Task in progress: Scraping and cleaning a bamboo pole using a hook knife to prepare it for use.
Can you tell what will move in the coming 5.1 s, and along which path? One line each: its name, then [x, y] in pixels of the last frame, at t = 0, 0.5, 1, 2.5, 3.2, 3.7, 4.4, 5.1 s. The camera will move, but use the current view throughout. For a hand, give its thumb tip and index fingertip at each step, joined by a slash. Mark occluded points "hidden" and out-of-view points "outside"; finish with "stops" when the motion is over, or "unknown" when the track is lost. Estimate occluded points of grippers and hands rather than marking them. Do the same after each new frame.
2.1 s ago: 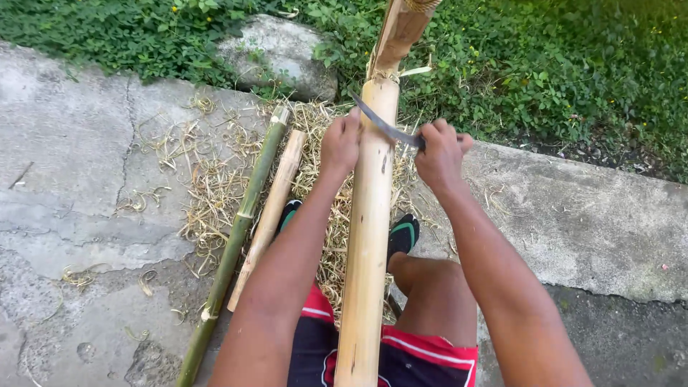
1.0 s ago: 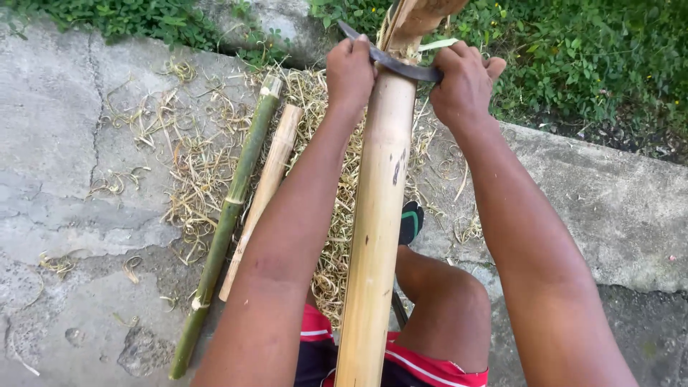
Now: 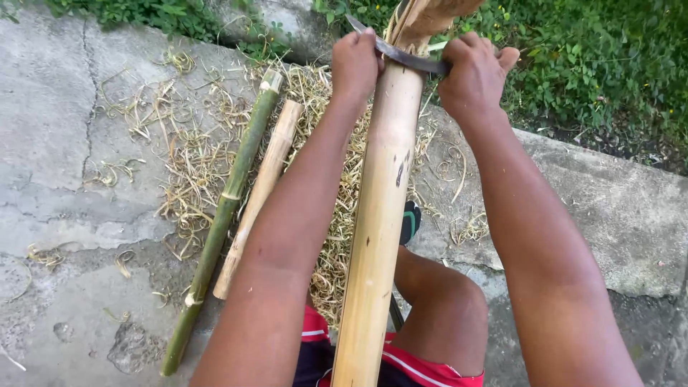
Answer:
curved hook knife: [419, 63] [415, 72] [415, 90] [410, 78] [407, 57] [429, 188] [407, 118] [406, 98]
thick pale scraped bamboo pole: [378, 220] [378, 220] [378, 220] [378, 220] [378, 220] [362, 231] [366, 219] [366, 219]
left hand: [368, 31]/[378, 55] [363, 47]/[379, 60] [363, 70]/[375, 82] [356, 60]/[369, 73] [357, 28]/[368, 45] [391, 209]/[363, 166] [366, 77]/[363, 104] [362, 46]/[369, 71]
right hand: [448, 64]/[446, 67] [450, 74]/[445, 75] [449, 83]/[446, 85] [449, 73]/[443, 71] [444, 68]/[437, 62] [432, 209]/[432, 206] [436, 126]/[427, 115] [430, 105]/[424, 97]

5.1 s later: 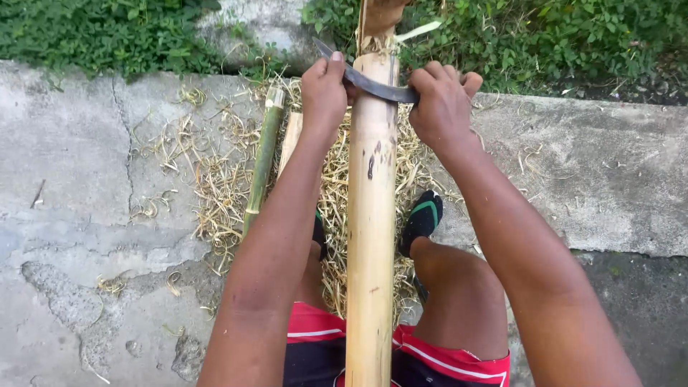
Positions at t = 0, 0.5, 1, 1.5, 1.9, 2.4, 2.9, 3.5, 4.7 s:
curved hook knife: [393, 94] [395, 79] [395, 82] [398, 79] [398, 79] [396, 68] [394, 61] [398, 53] [433, 157]
thick pale scraped bamboo pole: [371, 220] [371, 220] [371, 220] [371, 220] [371, 220] [371, 220] [371, 220] [371, 220] [358, 241]
left hand: [336, 52]/[348, 75] [338, 42]/[350, 66] [335, 51]/[352, 71] [344, 56]/[355, 69] [345, 61]/[356, 74] [345, 53]/[354, 63] [342, 48]/[353, 63] [342, 38]/[355, 55] [367, 200]/[360, 170]
right hand: [423, 95]/[414, 88] [424, 77]/[417, 76] [428, 85]/[418, 81] [429, 71]/[425, 76] [435, 70]/[429, 78] [439, 62]/[428, 66] [441, 53]/[432, 59] [440, 60]/[430, 57] [442, 183]/[442, 178]

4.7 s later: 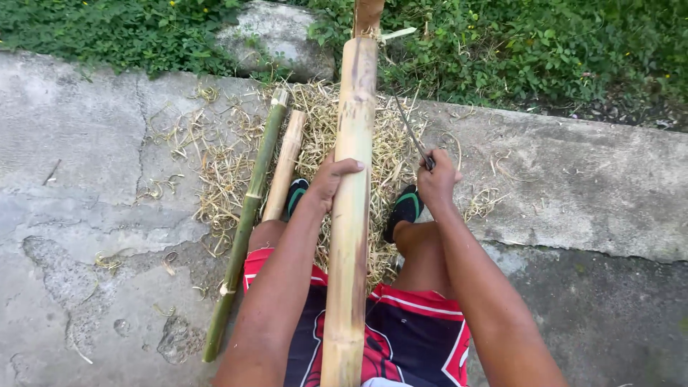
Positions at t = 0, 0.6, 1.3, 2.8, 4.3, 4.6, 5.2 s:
curved hook knife: [417, 143] [385, 92] [386, 58] [387, 51] [387, 63] [389, 83] [389, 80]
thick pale scraped bamboo pole: [350, 210] [365, 188] [365, 188] [365, 188] [365, 188] [365, 188] [368, 193]
left hand: [360, 166]/[355, 148] [343, 67]/[346, 85] [344, 43]/[351, 60] [345, 35]/[355, 49] [344, 49]/[353, 65] [347, 69]/[353, 82] [394, 161]/[350, 133]
right hand: [425, 166]/[425, 161] [409, 90]/[403, 90] [407, 55]/[408, 56] [421, 46]/[414, 50] [419, 61]/[414, 66] [420, 74]/[417, 83] [414, 77]/[409, 81]

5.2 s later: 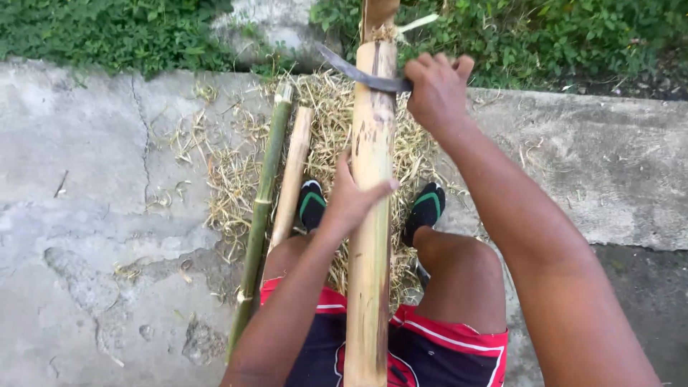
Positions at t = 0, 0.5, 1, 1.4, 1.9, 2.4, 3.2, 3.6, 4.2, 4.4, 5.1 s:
curved hook knife: [387, 84] [393, 56] [464, 82] [427, 105] [396, 60] [393, 51] [399, 142] [392, 63] [389, 102] [391, 149] [389, 63]
left hand: [397, 184]/[346, 149] [388, 197]/[366, 171] [379, 169]/[383, 174] [357, 160]/[330, 140] [350, 47]/[350, 50] [351, 44]/[345, 50] [352, 140]/[346, 145] [347, 57]/[346, 61] [346, 98]/[347, 103] [346, 155]/[345, 162] [349, 63]/[345, 65]
right hand: [416, 80]/[411, 84] [419, 74]/[409, 76] [472, 118]/[483, 111] [449, 116]/[439, 142] [407, 62]/[421, 86] [399, 54]/[414, 81] [403, 141]/[415, 162] [398, 66]/[407, 91] [397, 106]/[405, 128] [398, 153]/[414, 177] [393, 64]/[416, 87]

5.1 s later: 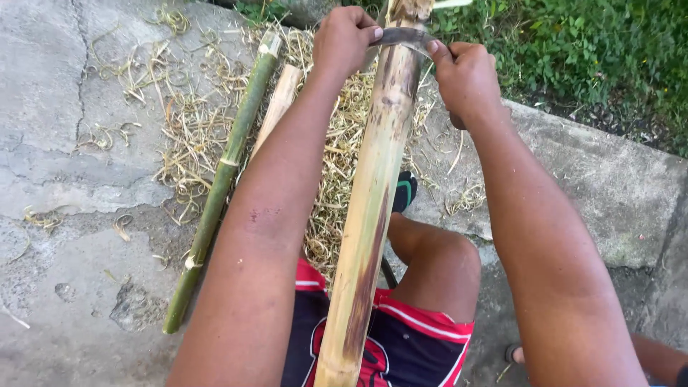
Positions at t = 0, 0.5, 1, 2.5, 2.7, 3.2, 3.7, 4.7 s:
curved hook knife: [424, 41] [410, 127] [431, 48] [427, 70] [425, 88] [429, 83] [426, 103] [476, 165]
thick pale scraped bamboo pole: [373, 199] [373, 199] [373, 199] [373, 199] [373, 199] [373, 199] [373, 199] [372, 236]
left hand: [380, 30]/[373, 31] [360, 126]/[356, 131] [387, 41]/[377, 44] [381, 29]/[376, 41] [380, 56]/[371, 67] [375, 40]/[372, 60] [399, 81]/[368, 82] [382, 281]/[375, 249]
right hand: [433, 41]/[445, 73] [418, 130]/[426, 153] [440, 52]/[445, 81] [436, 78]/[429, 103] [431, 96]/[429, 124] [436, 92]/[429, 113] [432, 110]/[426, 134] [486, 191]/[462, 203]

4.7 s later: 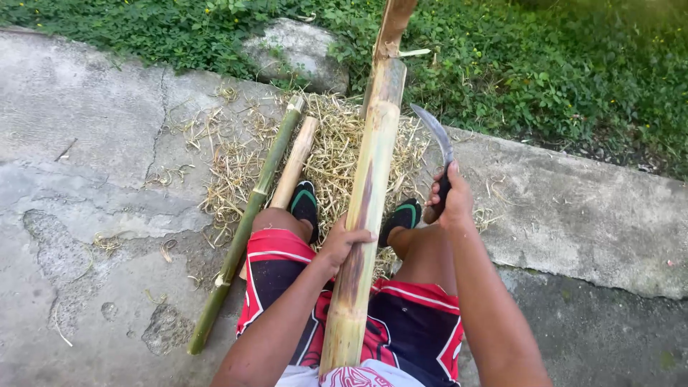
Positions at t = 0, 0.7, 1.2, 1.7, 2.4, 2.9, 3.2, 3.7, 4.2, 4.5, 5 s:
curved hook knife: [444, 143] [411, 64] [406, 61] [400, 98] [405, 59] [403, 72] [397, 114] [406, 65] [405, 66] [404, 94] [404, 74]
thick pale scraped bamboo pole: [365, 210] [368, 179] stops
left hand: [372, 237]/[367, 218] [374, 46]/[369, 41] [378, 49]/[370, 53] [374, 86]/[366, 97] [376, 53]/[369, 57] [373, 65]/[366, 72] [361, 100]/[361, 110] [378, 54]/[373, 56] [373, 49]/[370, 53] [370, 76]/[367, 84] [370, 64]/[366, 68]
right hand: [456, 163]/[440, 178] [418, 68]/[418, 87] [411, 62]/[417, 86] [406, 100]/[410, 124] [409, 60]/[419, 80] [404, 72]/[413, 94] [401, 109]/[409, 131] [412, 66]/[416, 88] [411, 68]/[413, 88] [408, 95]/[408, 114] [409, 78]/[412, 99]

